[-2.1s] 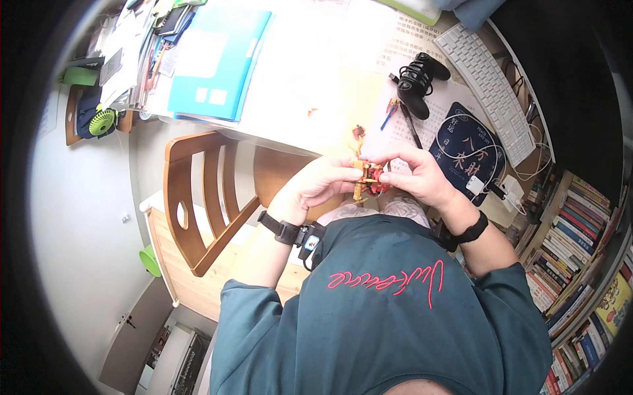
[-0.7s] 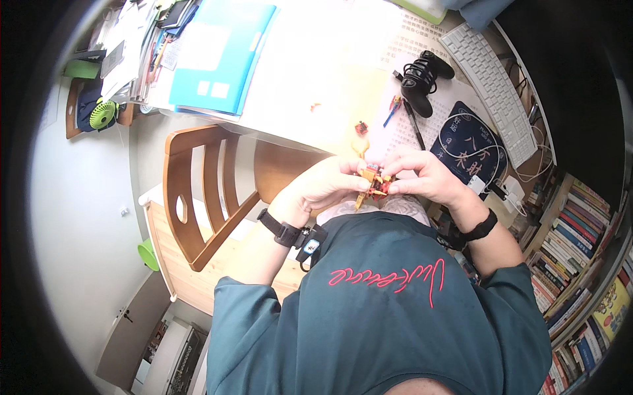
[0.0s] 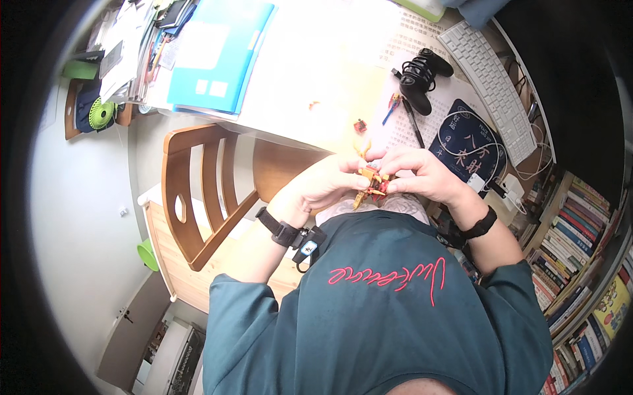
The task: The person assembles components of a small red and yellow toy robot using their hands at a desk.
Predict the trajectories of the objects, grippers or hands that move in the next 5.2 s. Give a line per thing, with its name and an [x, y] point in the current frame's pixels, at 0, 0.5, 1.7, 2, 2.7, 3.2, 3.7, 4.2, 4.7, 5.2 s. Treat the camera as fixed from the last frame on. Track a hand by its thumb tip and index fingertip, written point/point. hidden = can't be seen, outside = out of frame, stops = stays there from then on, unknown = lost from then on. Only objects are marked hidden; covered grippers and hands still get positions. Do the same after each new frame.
red and yellow toy robot body: [372, 182] [357, 173] [364, 130] [365, 130] [362, 122] [362, 122] [359, 128] [351, 137] [359, 135] [377, 136]
small red toy robot limb: [360, 126] [360, 126] [387, 124] [387, 124] [379, 125] [350, 144] [330, 127] [331, 132] [334, 131] [359, 138]
left hand: [368, 180]/[382, 169] [352, 175]/[364, 158] [364, 121]/[371, 122] [370, 120]/[371, 119] [345, 122]/[336, 110] [343, 143]/[348, 135] [335, 121]/[340, 117] [327, 128]/[340, 120] [328, 129]/[345, 113] [350, 134]/[361, 127]
right hand: [391, 188]/[383, 178] [382, 161]/[371, 148] [396, 127]/[389, 108] [393, 129]/[385, 109] [375, 135]/[375, 116] [360, 152]/[355, 136] [370, 140]/[369, 130] [369, 143]/[365, 126] [385, 136]/[399, 116] [387, 133]/[388, 124]

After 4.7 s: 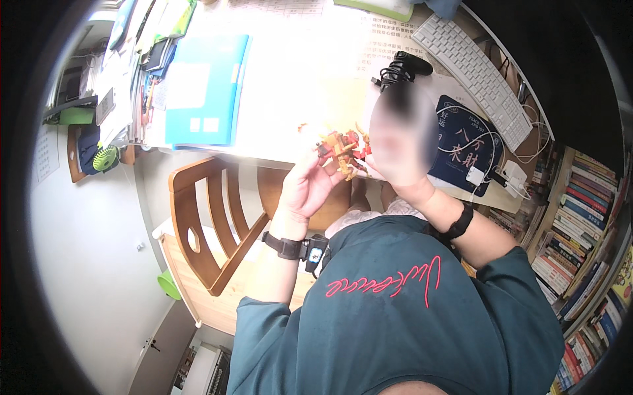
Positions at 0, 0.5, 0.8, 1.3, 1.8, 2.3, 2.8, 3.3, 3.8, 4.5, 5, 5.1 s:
red and yellow toy robot body: [345, 151] [363, 149] [362, 150] [367, 149] [363, 149] [363, 148] [361, 149] [361, 153] [356, 157] [363, 153] stops
small red toy robot limb: [322, 150] [346, 154] [347, 155] [351, 152] [351, 156] [351, 155] [348, 158] [349, 157] [340, 158] [349, 160] stops
left hand: [315, 149]/[331, 131] [337, 151]/[347, 142] [339, 153]/[348, 142] [345, 150]/[347, 142] [345, 149]/[349, 147] [346, 145]/[348, 146] [342, 145]/[345, 147] [344, 156]/[348, 148] [341, 162]/[346, 146] [342, 155]/[346, 148] [337, 149]/[345, 146] [337, 148]/[345, 146]
right hand: [372, 148]/[382, 126] [374, 144]/[374, 134] [369, 151]/[369, 140] [375, 143]/[362, 135] [371, 142]/[361, 141] [371, 138]/[360, 139] [369, 136]/[359, 140] [371, 149]/[363, 146] [365, 168]/[370, 143] [373, 148]/[362, 144] [374, 143]/[363, 145] [374, 142]/[364, 145]

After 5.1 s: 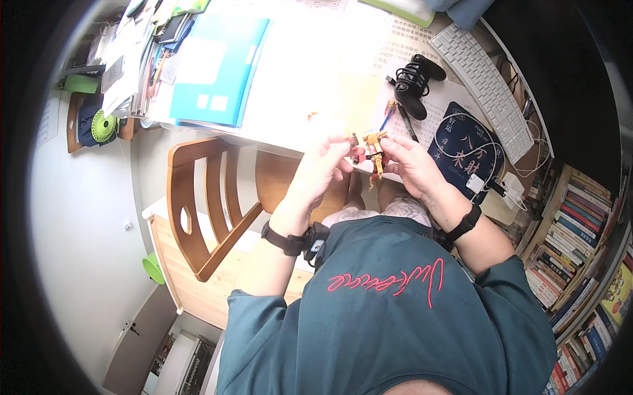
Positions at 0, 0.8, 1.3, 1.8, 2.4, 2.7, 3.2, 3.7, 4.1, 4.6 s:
red and yellow toy robot body: [374, 146] [370, 150] [372, 151] [372, 153] [361, 155] [363, 156] [364, 157] [371, 155] stops
left hand: [347, 139]/[354, 139] [349, 140]/[352, 136] [354, 147]/[360, 143] [350, 146]/[355, 143] [338, 144]/[342, 142] [338, 144]/[342, 143] [342, 148]/[345, 145] [353, 150]/[357, 149] [355, 155]/[358, 152] unknown
right hand: [384, 138]/[373, 139] [381, 138]/[370, 142] [382, 140]/[370, 141] [384, 139]/[372, 142] [394, 129]/[372, 138] [392, 130]/[371, 140] [389, 132]/[369, 142] [380, 145]/[373, 146] stops

